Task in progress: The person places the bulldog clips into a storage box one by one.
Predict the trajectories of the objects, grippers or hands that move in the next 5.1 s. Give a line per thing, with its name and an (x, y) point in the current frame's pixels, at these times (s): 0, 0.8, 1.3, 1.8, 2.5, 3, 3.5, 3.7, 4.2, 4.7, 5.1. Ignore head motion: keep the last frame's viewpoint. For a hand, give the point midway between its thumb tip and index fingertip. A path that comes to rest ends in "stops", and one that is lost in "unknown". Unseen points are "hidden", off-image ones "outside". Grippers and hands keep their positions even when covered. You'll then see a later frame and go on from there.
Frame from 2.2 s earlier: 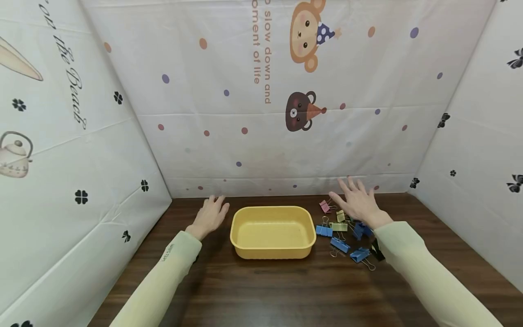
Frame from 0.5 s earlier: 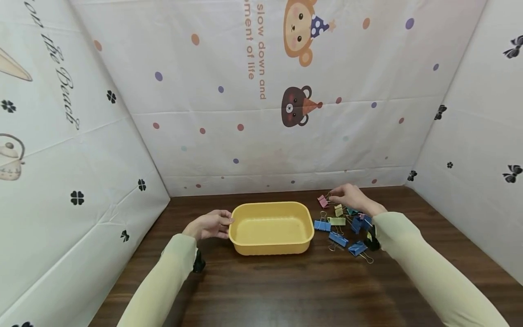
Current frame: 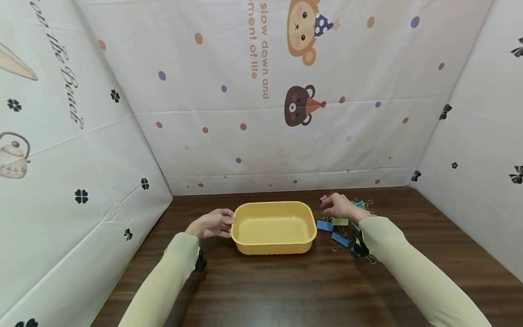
blue binder clip: (325, 226) (324, 225) (324, 216) (318, 207) (302, 207) (291, 213) (283, 219) (280, 228) stops
right hand: (325, 211) (325, 213) (326, 204) (320, 195) (302, 195) (290, 200) (281, 207) (284, 208) (314, 200) (340, 204) (346, 203)

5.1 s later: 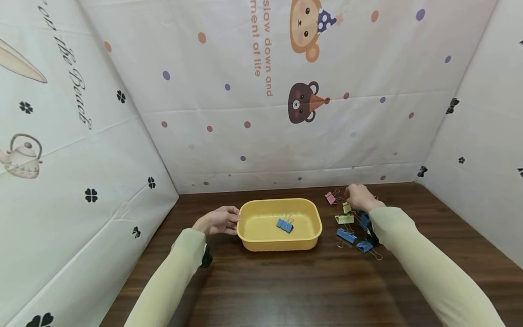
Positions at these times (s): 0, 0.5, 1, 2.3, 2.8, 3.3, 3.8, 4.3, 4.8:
yellow binder clip: (346, 207) (344, 208) (341, 210) (332, 197) (324, 194) (309, 194) (298, 198) (290, 203) (284, 210)
right hand: (351, 200) (354, 202) (351, 202) (344, 189) (334, 185) (319, 185) (305, 188) (296, 193) (288, 200)

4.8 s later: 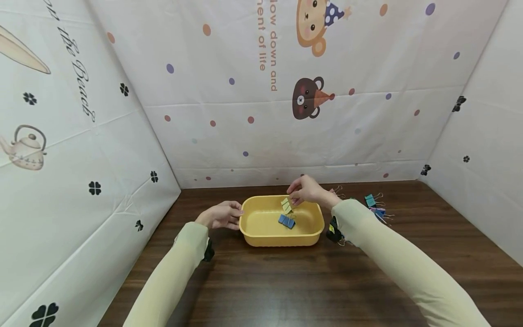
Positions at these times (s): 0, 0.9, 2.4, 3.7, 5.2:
yellow binder clip: (287, 206) (286, 230) stops
right hand: (291, 196) (314, 182) (336, 193) (339, 195) (336, 184)

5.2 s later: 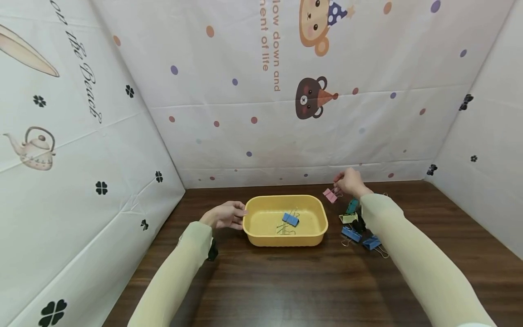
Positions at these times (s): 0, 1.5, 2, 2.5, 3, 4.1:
pink binder clip: (330, 195) (306, 202) (304, 211) (305, 228) stops
right hand: (339, 184) (308, 188) (306, 196) (312, 196) (333, 197) (350, 210)

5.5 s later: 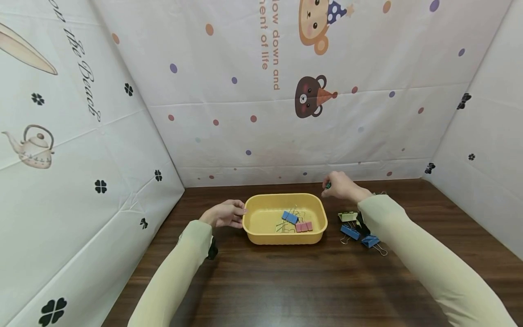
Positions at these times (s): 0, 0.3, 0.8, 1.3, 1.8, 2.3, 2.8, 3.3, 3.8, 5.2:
teal binder clip: (328, 185) (316, 183) (300, 189) (291, 193) (287, 198) (283, 218) stops
right hand: (326, 193) (314, 192) (297, 197) (287, 203) (284, 206) (283, 202) (302, 194) (326, 196) (341, 209) (341, 208)

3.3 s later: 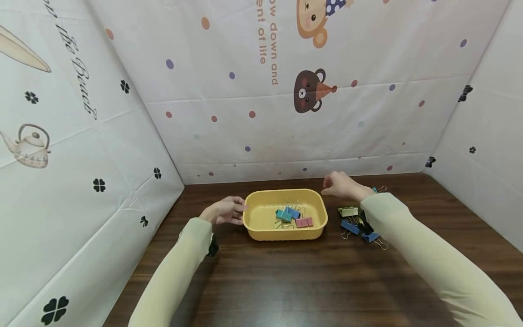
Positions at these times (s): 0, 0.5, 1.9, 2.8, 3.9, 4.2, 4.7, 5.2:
yellow-green binder clip: (349, 212) (349, 212) (345, 207) (330, 195) (303, 193) (294, 195) (289, 198) (291, 222)
right hand: (326, 192) (341, 205) (341, 203) (330, 194) (304, 193) (296, 196) (290, 197) (308, 188)

